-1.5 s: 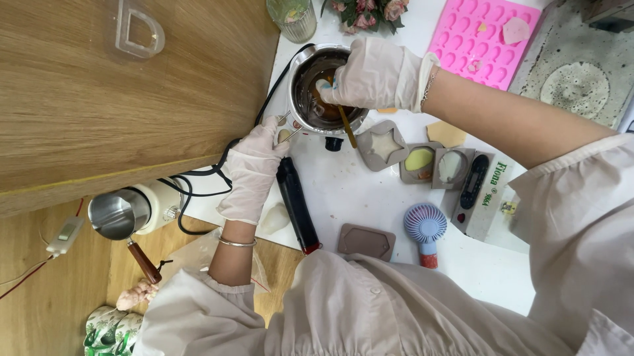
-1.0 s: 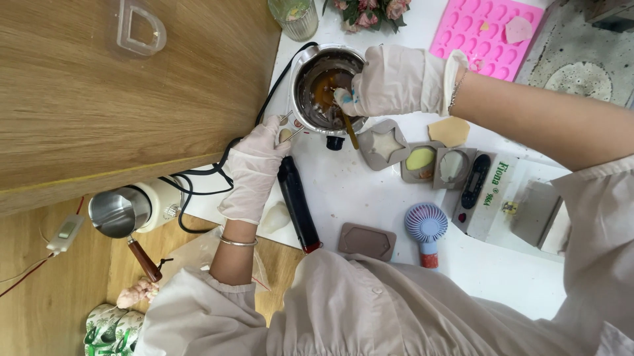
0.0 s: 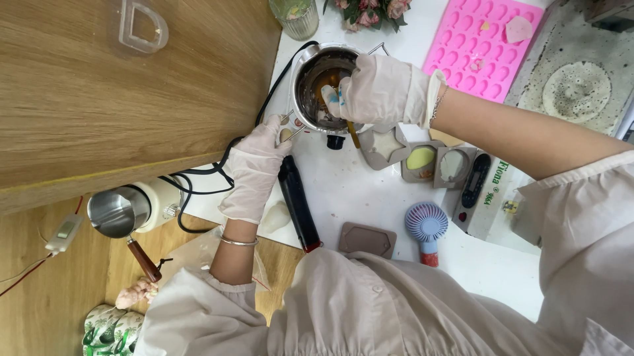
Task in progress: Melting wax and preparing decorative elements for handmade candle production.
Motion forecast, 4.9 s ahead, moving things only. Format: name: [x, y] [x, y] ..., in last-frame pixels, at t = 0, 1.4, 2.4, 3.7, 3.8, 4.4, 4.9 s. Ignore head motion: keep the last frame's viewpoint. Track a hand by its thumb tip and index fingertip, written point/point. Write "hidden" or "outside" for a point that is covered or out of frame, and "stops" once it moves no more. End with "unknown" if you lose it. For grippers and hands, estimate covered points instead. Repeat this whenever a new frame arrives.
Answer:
steel melting pot with wire handle: [331, 88] [328, 86] [322, 94] [315, 92] [315, 92] [316, 91] [320, 85]
silver measuring spoon: hidden [360, 69] [328, 79] [340, 80] [339, 83] [340, 86] [333, 117]
left hand: [290, 142]/[278, 122] [317, 145]/[313, 156] [312, 150]/[308, 163] [308, 147]/[300, 164] [307, 148]/[300, 165] [309, 150]/[300, 165] [324, 149]/[319, 160]
right hand: [362, 107]/[344, 93] [403, 83]/[382, 71] [360, 88]/[316, 89] [352, 114]/[348, 106] [352, 116]/[345, 104] [352, 115]/[341, 98] [330, 134]/[328, 110]

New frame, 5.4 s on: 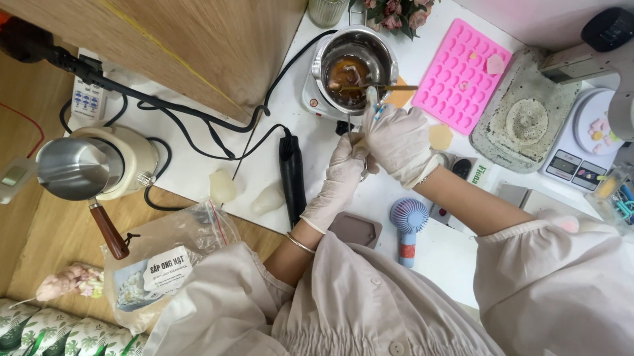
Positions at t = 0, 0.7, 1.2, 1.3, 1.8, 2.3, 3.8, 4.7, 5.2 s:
silver measuring spoon: [380, 97] [369, 72] [376, 75] [375, 77] [376, 84] [370, 95] [386, 66] [373, 79] [373, 78]
left hand: [363, 146]/[368, 140] [371, 145]/[375, 145] [365, 143]/[366, 141] [373, 145]/[371, 138] [356, 143]/[367, 137] [372, 167]/[360, 155] [371, 156]/[361, 142] [369, 160]/[365, 149] [368, 159]/[366, 151]
right hand: [381, 122]/[374, 94] [366, 102]/[359, 84] [362, 105]/[360, 83] [362, 106]/[360, 84] [359, 113]/[357, 95] [359, 125]/[358, 113] [414, 65]/[401, 60] [383, 77]/[382, 69] [384, 59]/[389, 65]

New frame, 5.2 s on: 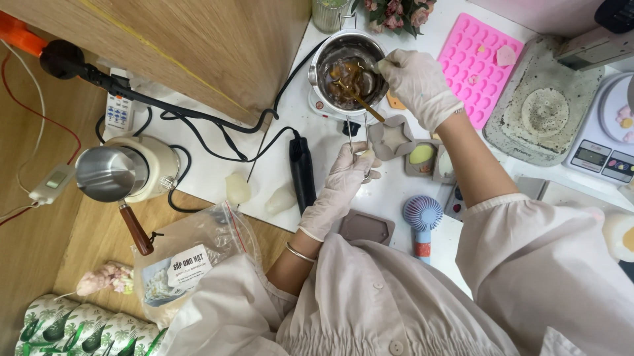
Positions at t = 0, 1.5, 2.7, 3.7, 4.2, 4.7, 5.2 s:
silver measuring spoon: [371, 76] [363, 72] [363, 81] [377, 59] [381, 68] [373, 76] [372, 80]
left hand: [370, 155]/[369, 148] [370, 154]/[372, 149] [375, 161]/[371, 149] [344, 150]/[348, 148] [359, 134]/[353, 126] [344, 129]/[355, 134] [351, 159]/[341, 148]
right hand: [379, 57]/[386, 63] [376, 64]/[378, 63] [375, 71]/[374, 67] [398, 72]/[390, 57] [399, 85]/[393, 66] [390, 82]/[385, 68] [389, 67]/[386, 66]

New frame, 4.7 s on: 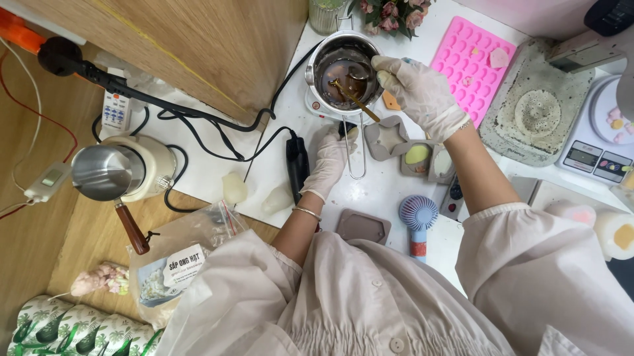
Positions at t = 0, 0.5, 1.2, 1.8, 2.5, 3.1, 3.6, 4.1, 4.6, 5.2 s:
silver measuring spoon: [365, 71] [364, 76] [363, 69] [364, 81] [352, 64] [361, 76] [360, 66] [367, 65] [367, 60] [390, 76]
left hand: [338, 127]/[349, 132] [345, 157]/[335, 146] [342, 165]/[331, 151] [326, 167]/[326, 159] [257, 163]/[272, 171] [272, 171]/[286, 181] [281, 163]/[293, 172] [282, 163]/[295, 172] [291, 157]/[302, 167] [380, 86]/[391, 77]
right hand: [381, 78]/[376, 63] [380, 63]/[378, 62] [381, 55]/[381, 58] [381, 62]/[384, 64] [378, 72]/[381, 62] [378, 56]/[386, 59] [380, 49]/[385, 49] [387, 54]/[391, 51] [383, 58]/[389, 48] [388, 101]/[385, 86]

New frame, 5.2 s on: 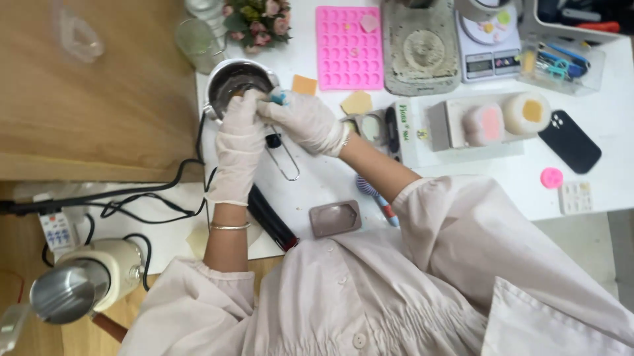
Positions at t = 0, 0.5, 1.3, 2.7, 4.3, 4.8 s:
silver measuring spoon: [260, 98] [226, 100] [202, 101] outside outside outside
left hand: [259, 109]/[264, 98] [232, 103]/[230, 103] [183, 97]/[205, 104] outside outside outside
right hand: [268, 119]/[257, 108] [407, 208]/[406, 180] [430, 225]/[426, 215] outside unknown

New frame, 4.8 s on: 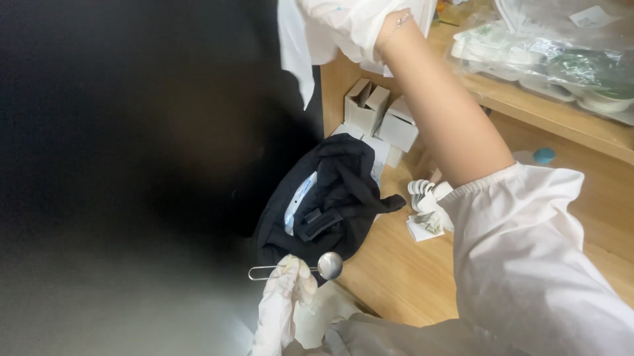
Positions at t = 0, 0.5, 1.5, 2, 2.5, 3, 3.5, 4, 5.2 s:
silver measuring spoon: [313, 268] [415, 260] outside outside hidden hidden hidden hidden hidden
left hand: [291, 263]/[302, 271] [393, 242]/[400, 266] outside outside unknown

